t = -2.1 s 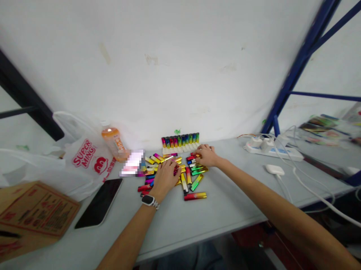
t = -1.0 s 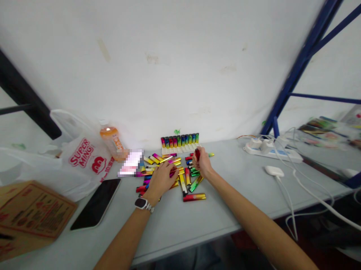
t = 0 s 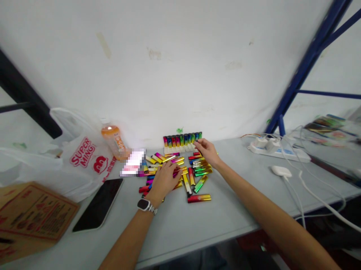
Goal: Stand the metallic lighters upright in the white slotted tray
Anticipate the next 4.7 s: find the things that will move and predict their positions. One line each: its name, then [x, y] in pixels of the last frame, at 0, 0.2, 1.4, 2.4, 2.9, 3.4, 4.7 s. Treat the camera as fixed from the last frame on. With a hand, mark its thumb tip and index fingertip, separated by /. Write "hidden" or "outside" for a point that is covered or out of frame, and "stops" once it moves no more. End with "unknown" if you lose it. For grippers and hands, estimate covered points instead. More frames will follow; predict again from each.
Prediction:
green-gold metallic lighter: hidden hidden hidden [197, 156] [199, 154] [204, 154] [194, 139]
right hand: [195, 143]/[196, 144] [192, 139]/[192, 137] [199, 163]/[196, 158] [194, 161]/[196, 160] [197, 144]/[193, 150] [206, 143]/[202, 157] [194, 137]/[193, 135]

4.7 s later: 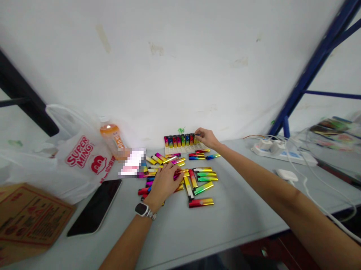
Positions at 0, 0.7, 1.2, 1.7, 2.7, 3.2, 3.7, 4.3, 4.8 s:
blue-gold metallic lighter: [213, 156] [213, 156] [219, 161] [230, 145] [221, 155] [208, 137] [201, 138] stops
gold metallic lighter: hidden hidden hidden hidden hidden [205, 169] [204, 168] [199, 157] [183, 157]
left hand: [183, 173]/[181, 173] [183, 173]/[181, 173] [184, 173]/[182, 172] [201, 155]/[202, 156] [203, 170]/[202, 170] [203, 169]/[202, 170] [202, 168]/[201, 167] [199, 159]/[198, 160] [189, 153]/[190, 158]
right hand: [196, 138]/[195, 135] [200, 145]/[195, 135] [210, 164]/[208, 159] [204, 145]/[204, 149] [209, 145]/[205, 152] [203, 139]/[203, 135] [199, 136]/[198, 136] [201, 139]/[199, 133] [200, 147]/[197, 143]

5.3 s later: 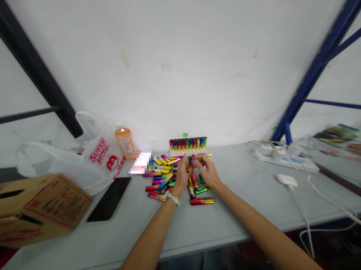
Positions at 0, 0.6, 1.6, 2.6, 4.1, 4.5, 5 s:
gold metallic lighter: [188, 163] [189, 165] [190, 159] [186, 145] stops
red-gold metallic lighter: hidden hidden hidden [181, 170] [182, 162] stops
left hand: [188, 154]/[192, 166] [196, 159]/[191, 170] [187, 155]/[189, 160] [179, 174]/[184, 172] [190, 159]/[190, 162] [187, 160]/[186, 170] [187, 161]/[185, 170]
right hand: [195, 161]/[193, 160] [198, 159]/[195, 161] [193, 156]/[193, 155] [188, 145]/[184, 145] [200, 152]/[191, 160] [199, 152]/[190, 163] [196, 154]/[190, 164]

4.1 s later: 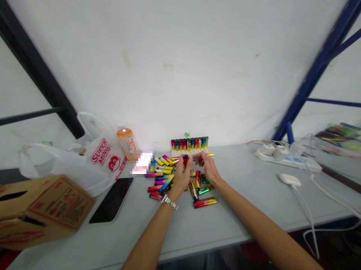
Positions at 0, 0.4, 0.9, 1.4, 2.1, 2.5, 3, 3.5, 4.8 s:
red-gold metallic lighter: [186, 162] [185, 164] [184, 165] [187, 158] [180, 145] stops
green-gold metallic lighter: hidden hidden hidden hidden [184, 166] [185, 163] [183, 158] [184, 162] [185, 158]
left hand: [193, 159]/[193, 162] [190, 160]/[188, 170] [190, 161]/[188, 170] [183, 158]/[186, 157] [181, 170]/[182, 166] [182, 167]/[183, 164] [188, 158]/[185, 159] [190, 158]/[190, 169] unknown
right hand: [203, 152]/[193, 160] [202, 152]/[193, 163] [199, 154]/[192, 164] [187, 159]/[187, 155] [183, 144]/[182, 144] [182, 143]/[181, 144] [184, 145]/[184, 141] [198, 151]/[195, 155] [182, 158]/[184, 155]

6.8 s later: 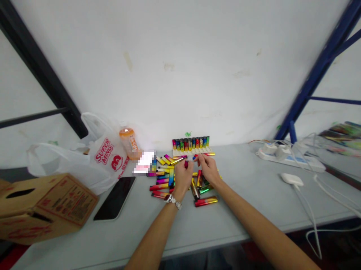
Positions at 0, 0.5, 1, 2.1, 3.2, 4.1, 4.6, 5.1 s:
pink-gold metallic lighter: [186, 164] [186, 165] [192, 163] [194, 143] stops
left hand: [190, 161]/[189, 170] [191, 161]/[189, 170] [186, 158]/[192, 160] [194, 168]/[194, 168] [195, 168]/[195, 170] [196, 169]/[195, 171] [194, 169]/[194, 171] [190, 160]/[189, 158]
right hand: [199, 154]/[195, 162] [196, 156]/[193, 164] [190, 162]/[191, 162] [195, 141]/[192, 141] [191, 138]/[195, 141] [193, 142]/[194, 142] [196, 152]/[195, 144] [194, 161]/[198, 162]

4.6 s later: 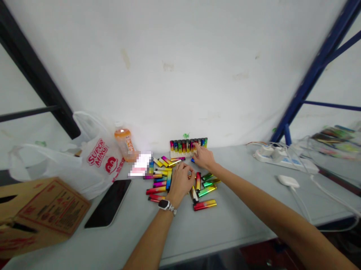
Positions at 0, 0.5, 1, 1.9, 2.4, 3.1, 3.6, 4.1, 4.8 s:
blue-gold metallic lighter: [195, 160] [194, 157] [186, 166] hidden hidden [201, 153] [197, 144] stops
red-gold metallic lighter: [198, 181] [198, 181] [198, 181] [198, 181] [198, 181] [198, 181] [198, 181] [198, 176] [185, 164]
left hand: [193, 171]/[193, 173] [189, 161]/[188, 160] [182, 155]/[196, 165] unknown
right hand: [195, 153]/[194, 145] [193, 162]/[196, 163] [196, 165]/[193, 159] [196, 165]/[194, 171] [195, 165]/[194, 170] [201, 152]/[202, 149] [197, 144]/[195, 143] [198, 147]/[196, 139] [198, 158]/[196, 159]

